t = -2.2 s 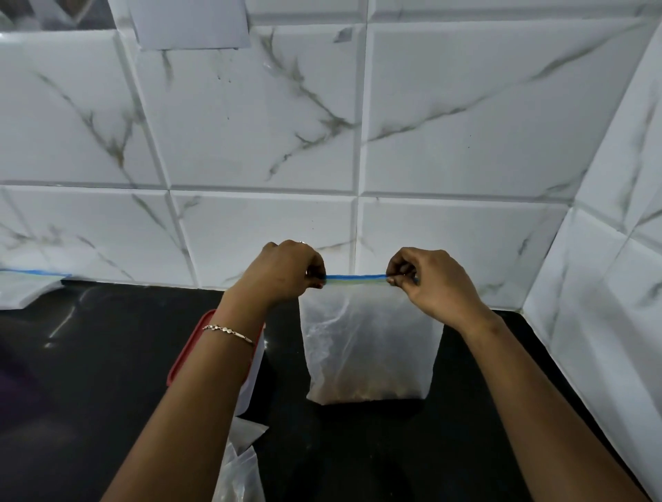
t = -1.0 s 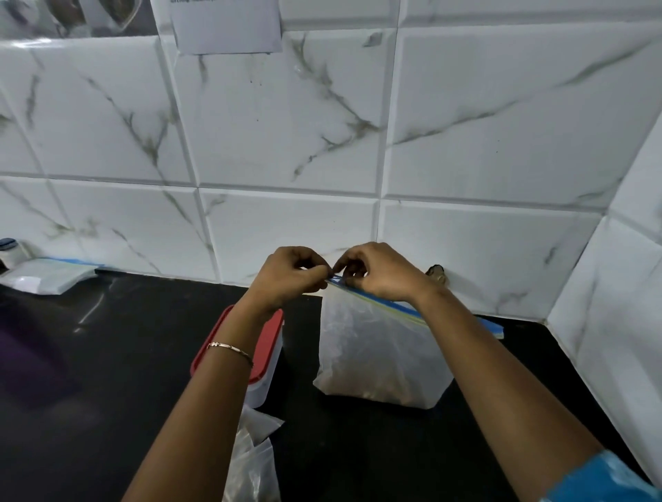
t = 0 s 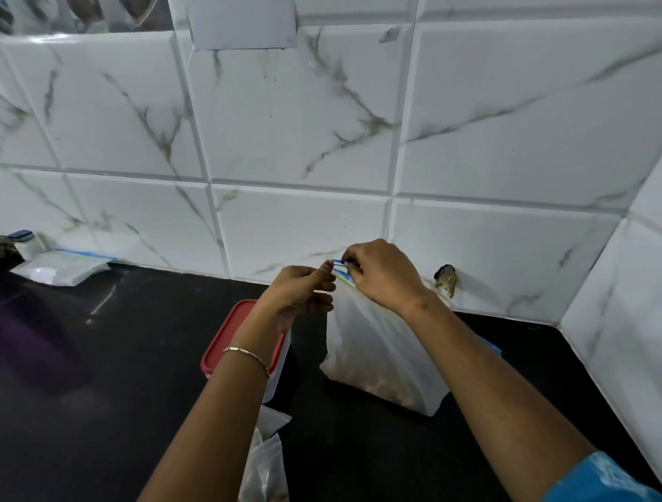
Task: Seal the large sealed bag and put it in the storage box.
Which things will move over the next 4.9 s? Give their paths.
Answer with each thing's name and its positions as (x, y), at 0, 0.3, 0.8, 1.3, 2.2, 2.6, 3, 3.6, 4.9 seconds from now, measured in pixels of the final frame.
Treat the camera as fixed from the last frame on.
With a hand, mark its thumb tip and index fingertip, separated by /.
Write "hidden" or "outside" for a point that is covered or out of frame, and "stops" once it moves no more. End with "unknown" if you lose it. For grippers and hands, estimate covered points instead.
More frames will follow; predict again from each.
left hand: (332, 263)/(334, 282) (337, 268)/(342, 276) (327, 272)/(331, 273) (338, 267)/(328, 251) (334, 267)/(334, 264) (330, 264)/(334, 265) (338, 265)/(339, 266) (335, 263)/(335, 269) (370, 275)/(372, 276)
right hand: (346, 258)/(342, 259) (343, 261)/(339, 258) (340, 264)/(329, 253) (337, 256)/(335, 257) (366, 267)/(355, 259) (360, 270)/(358, 262) (366, 277)/(363, 270) (382, 278)/(382, 276) (405, 286)/(400, 279)

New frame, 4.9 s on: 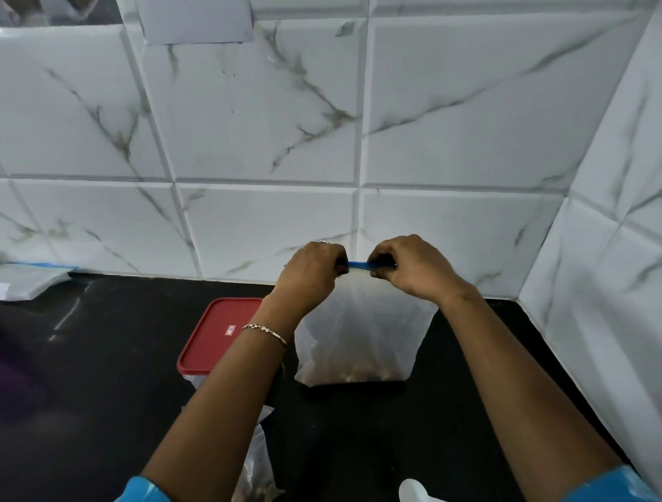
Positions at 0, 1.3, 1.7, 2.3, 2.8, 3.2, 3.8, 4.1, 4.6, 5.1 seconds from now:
large zip bag with blue seal: (362, 326) (359, 306) (362, 334) (361, 388) (363, 384) (359, 368) (356, 361) (359, 367) stops
red plastic lid: (221, 334) (221, 334) (221, 334) (221, 334) (221, 334) (221, 334) (221, 334) (221, 334) (234, 331) (236, 329)
left hand: (340, 263)/(342, 264) (320, 286)/(318, 284) (304, 317)/(309, 314) (302, 358)/(299, 359) (356, 378)/(354, 356) (353, 371)/(345, 354) (347, 351)/(342, 328) (264, 324)/(254, 303) (251, 382)/(181, 339) (256, 372)/(173, 336)
right hand: (373, 271)/(368, 264) (398, 273)/(407, 277) (418, 310)/(414, 318) (418, 360)/(419, 377) (371, 396)/(376, 352) (355, 400)/(360, 351) (356, 374)/(357, 337) (297, 336)/(298, 302) (243, 365)/(228, 331) (246, 355)/(243, 340)

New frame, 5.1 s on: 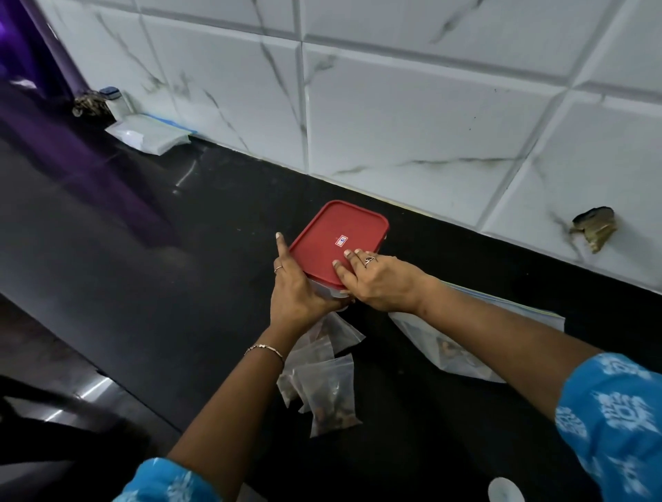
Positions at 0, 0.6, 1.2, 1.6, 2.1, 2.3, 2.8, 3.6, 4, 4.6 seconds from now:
large zip bag with blue seal: (471, 347) (471, 347) (471, 347) (471, 347) (471, 347) (471, 347) (479, 338) (482, 327) (498, 288) (368, 203)
red plastic lid: (338, 242) (335, 224) (466, 188) (601, 302) (658, 415) (653, 416) outside stops
left hand: (356, 299)/(279, 233) (357, 294)/(275, 235) (377, 296)/(308, 238) (453, 312)/(407, 247) (487, 390)/(499, 348) (490, 391)/(499, 346) (449, 355)/(439, 306) (459, 303)/(422, 291) (443, 268)/(447, 278) (333, 233)/(341, 230)
right hand: (349, 278)/(346, 258) (345, 232)/(359, 239) (530, 186)/(505, 193) outside/(653, 337) outside outside (567, 371)/(596, 364) (526, 324)/(523, 333) (567, 270)/(541, 272) (407, 148)/(386, 167)

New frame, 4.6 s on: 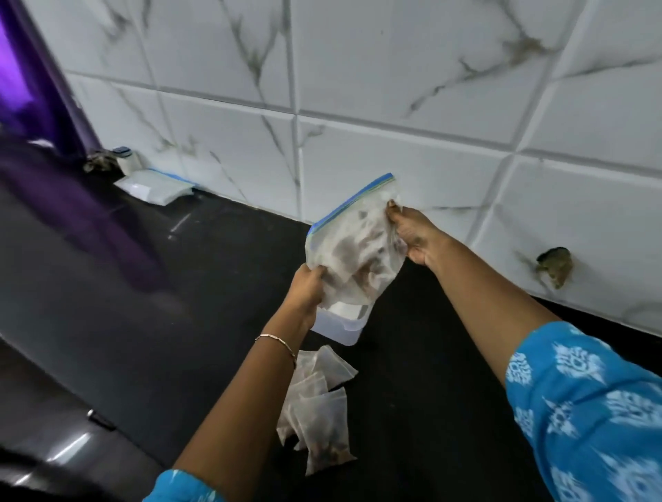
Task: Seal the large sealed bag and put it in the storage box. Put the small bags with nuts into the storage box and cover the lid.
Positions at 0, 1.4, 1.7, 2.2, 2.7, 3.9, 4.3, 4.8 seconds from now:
large zip bag with blue seal: (356, 246) (355, 271) (352, 277) (344, 277) (348, 287) (348, 302) stops
small clear bag of nuts: (324, 431) (324, 431) (324, 431) (324, 431) (324, 431) (324, 431) (325, 429) (354, 376)
left hand: (325, 274)/(332, 271) (366, 290)/(345, 244) (364, 307)/(351, 262) (359, 317)/(345, 287) (350, 321)/(350, 295) (303, 343)/(303, 342) (290, 397)/(287, 383) (287, 365)/(288, 366)
right hand: (387, 201)/(370, 216) (341, 236)/(348, 250) (363, 260)/(362, 237) (348, 291)/(342, 284) (350, 292)/(342, 277) (363, 336)/(363, 326) (335, 401)/(336, 395) (373, 347)/(367, 351)

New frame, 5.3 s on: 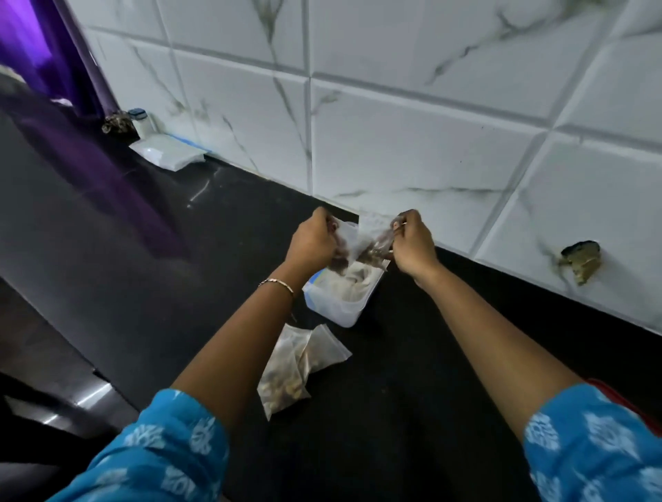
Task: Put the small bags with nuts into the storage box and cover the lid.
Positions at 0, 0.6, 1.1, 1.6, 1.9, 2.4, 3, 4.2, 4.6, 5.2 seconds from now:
small clear bag of nuts: (379, 238) (365, 249) (358, 260) (355, 263) (355, 263) (355, 263) (355, 263) hidden hidden hidden
small clear bag of nuts: (348, 243) (350, 274) (346, 282) (335, 279) (335, 279) (335, 279) (335, 279) hidden hidden hidden
small clear bag of nuts: (281, 385) (281, 385) (281, 385) (281, 385) (287, 387) (292, 389) (339, 365) (392, 245) (346, 270) (341, 276)
small clear bag of nuts: (294, 345) (294, 345) (294, 345) (294, 345) (294, 345) (294, 345) (282, 353) (343, 274) hidden hidden
left hand: (332, 237)/(330, 227) (341, 265)/(340, 233) (344, 287)/(349, 273) (275, 320)/(270, 316) (257, 365)/(250, 362) (260, 381)/(254, 364) (281, 333)/(275, 335) (330, 269)/(331, 239) (319, 266)/(318, 261) (309, 266)/(320, 261)
right hand: (401, 225)/(396, 224) (381, 243)/(380, 224) (370, 259)/(353, 259) (353, 324)/(355, 314) (300, 381)/(306, 347) (292, 388)/(302, 343) (343, 352)/(339, 345) (406, 232)/(408, 231) (359, 261)/(362, 246) (345, 269)/(353, 248)

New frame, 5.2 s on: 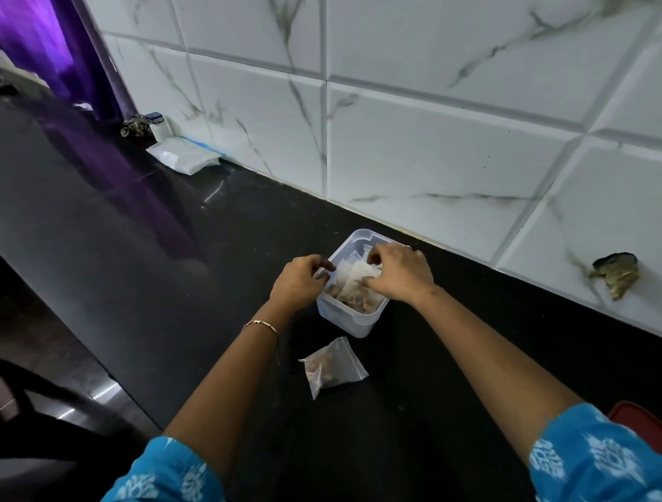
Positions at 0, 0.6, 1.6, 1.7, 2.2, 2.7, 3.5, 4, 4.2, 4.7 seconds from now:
small clear bag of nuts: (333, 366) (333, 366) (344, 316) (352, 283) (374, 245) (375, 265) stops
left hand: (325, 274)/(335, 268) (310, 307)/(288, 290) (323, 323)/(318, 313) (332, 295)/(327, 284) (363, 257)/(364, 245) (369, 288)/(374, 274) (411, 291)/(417, 275) (468, 474)/(480, 462) (466, 494)/(478, 485) (445, 471)/(458, 452)
right hand: (361, 278)/(370, 256) (391, 295)/(404, 292) (361, 305)/(365, 303) (373, 275)/(375, 272) (392, 244)/(392, 233) (383, 264)/(374, 260) (424, 294)/(418, 268) outside/(520, 468) outside outside

